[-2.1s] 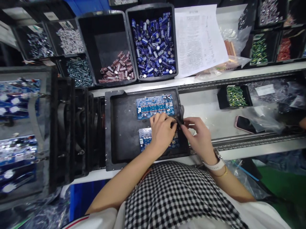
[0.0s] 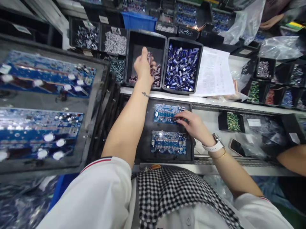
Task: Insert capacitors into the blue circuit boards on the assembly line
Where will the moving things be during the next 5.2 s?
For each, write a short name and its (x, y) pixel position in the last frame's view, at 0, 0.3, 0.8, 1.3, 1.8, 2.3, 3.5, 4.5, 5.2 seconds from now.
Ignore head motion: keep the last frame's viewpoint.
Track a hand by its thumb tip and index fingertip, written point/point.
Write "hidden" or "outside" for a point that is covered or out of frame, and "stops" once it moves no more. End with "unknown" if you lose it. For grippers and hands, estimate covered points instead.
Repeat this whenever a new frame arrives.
handful of brown capacitors: (151, 62) (154, 122) (154, 143) (148, 143) (147, 141) (147, 141) (145, 139) (154, 179) (154, 175)
left hand: (144, 47)/(152, 52) (159, 106)/(160, 112) (163, 130)/(163, 134) (155, 134)/(158, 134) (151, 130)/(157, 129) (151, 127)/(153, 134) (146, 126)/(149, 132) (165, 168)/(171, 165) (161, 164)/(165, 165)
right hand: (178, 119)/(173, 117) (175, 121)/(172, 119) (169, 131)/(163, 121) (165, 120)/(164, 118) (164, 120)/(164, 119) (164, 122)/(161, 119) (155, 121)/(154, 119) (176, 156)/(170, 151) (176, 156)/(170, 151)

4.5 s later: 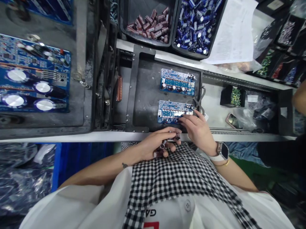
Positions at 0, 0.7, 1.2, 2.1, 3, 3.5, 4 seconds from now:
handful of brown capacitors: (165, 145) (165, 142) (162, 143) (155, 145) (156, 142) hidden hidden
left hand: (178, 134)/(182, 132) (172, 131)/(176, 132) (170, 130)/(172, 134) (163, 133)/(168, 135) (163, 144)/(167, 144) (155, 109)/(157, 106) (155, 62)/(153, 66)
right hand: (185, 125)/(178, 120) (184, 126)/(178, 121) (177, 134)/(172, 124) (172, 125)/(169, 122) (164, 123)/(161, 120) (163, 121)/(161, 123) (205, 70)/(204, 60)

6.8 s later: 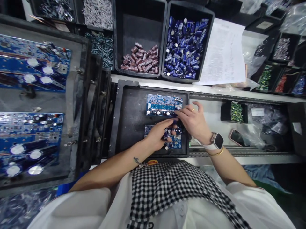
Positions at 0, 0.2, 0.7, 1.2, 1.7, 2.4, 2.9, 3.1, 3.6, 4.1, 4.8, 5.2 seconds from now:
handful of blue capacitors: (170, 134) (171, 135) (169, 133) (167, 131) (168, 133) (166, 141) (159, 145) (159, 144) (163, 154) (165, 175) (164, 171) (167, 173)
left hand: (175, 121)/(178, 120) (177, 123)/(181, 123) (174, 126)/(178, 127) (171, 124)/(174, 123) (172, 125)/(176, 126) (171, 133)/(174, 133) (167, 135)/(170, 135) (166, 134)/(170, 132) (171, 140)/(171, 149) (174, 159)/(177, 168) (170, 150)/(170, 169) (173, 156)/(179, 167)
right hand: (180, 117)/(175, 113) (181, 120)/(178, 116) (183, 110)/(182, 111) (182, 110)/(181, 110) (177, 131)/(173, 123) (188, 121)/(185, 118) (187, 116)/(186, 116) (187, 115)/(186, 116) (173, 149)/(169, 138) (177, 142)/(177, 139) (175, 149)/(174, 142) (179, 152)/(177, 148)

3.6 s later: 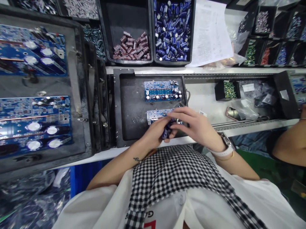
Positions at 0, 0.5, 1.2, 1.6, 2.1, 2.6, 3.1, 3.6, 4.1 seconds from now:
handful of blue capacitors: (167, 130) (172, 150) (171, 147) (174, 149) (172, 148) (173, 147) stops
left hand: (173, 116)/(174, 124) (178, 136)/(183, 142) (174, 129)/(177, 144) (177, 134)/(184, 142) (176, 135)/(183, 141) (177, 136)/(181, 137) (177, 135)/(181, 137) (177, 132)/(182, 139) (179, 136)/(184, 137)
right hand: (176, 122)/(170, 113) (179, 121)/(178, 119) (178, 126)/(176, 120) (182, 129)/(179, 127) (179, 129)/(180, 126) (179, 129)/(179, 126) (179, 128)/(180, 126) (183, 136)/(180, 128) (188, 126)/(183, 121)

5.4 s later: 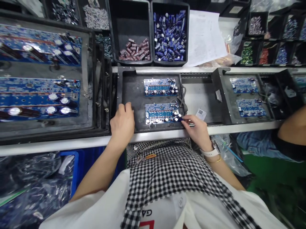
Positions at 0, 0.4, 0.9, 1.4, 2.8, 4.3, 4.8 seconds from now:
black tray with two blue circuit boards: (151, 101) (155, 105) (173, 98) (58, 43) (76, 48) stops
black tray with two blue circuit boards: (244, 96) (244, 96) hidden hidden (248, 95) (162, 97) (160, 98)
left hand: (132, 112)/(130, 105) (123, 107)/(127, 102) (122, 102)/(130, 93) unknown
right hand: (183, 122)/(181, 120) (185, 122)/(186, 112) unknown

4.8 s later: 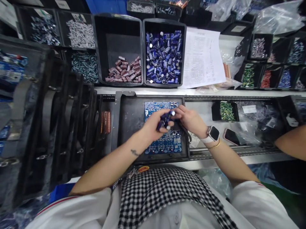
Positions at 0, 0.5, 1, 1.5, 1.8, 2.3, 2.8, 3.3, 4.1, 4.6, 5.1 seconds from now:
handful of blue capacitors: (165, 120) (167, 135) (166, 136) (166, 133) (167, 134) (166, 137) (165, 134) (168, 139) (159, 153) (167, 174) (166, 176)
left hand: (169, 109)/(173, 110) (171, 124)/(175, 127) (171, 125)/(172, 125) (170, 123)/(171, 124) (172, 124)/(172, 122) (170, 125)/(173, 124) (168, 124)/(173, 122) (173, 126)/(176, 132) (166, 138)/(166, 141) (175, 167)/(180, 167) (175, 167)/(180, 166)
right hand: (176, 114)/(173, 113) (178, 121)/(173, 119) (177, 119)/(173, 116) (178, 119)/(173, 117) (177, 123)/(174, 117) (182, 114)/(178, 112) (182, 114)/(177, 112) (181, 123)/(179, 119) (180, 122)/(177, 121) (181, 147)/(176, 143) (179, 147)/(177, 141)

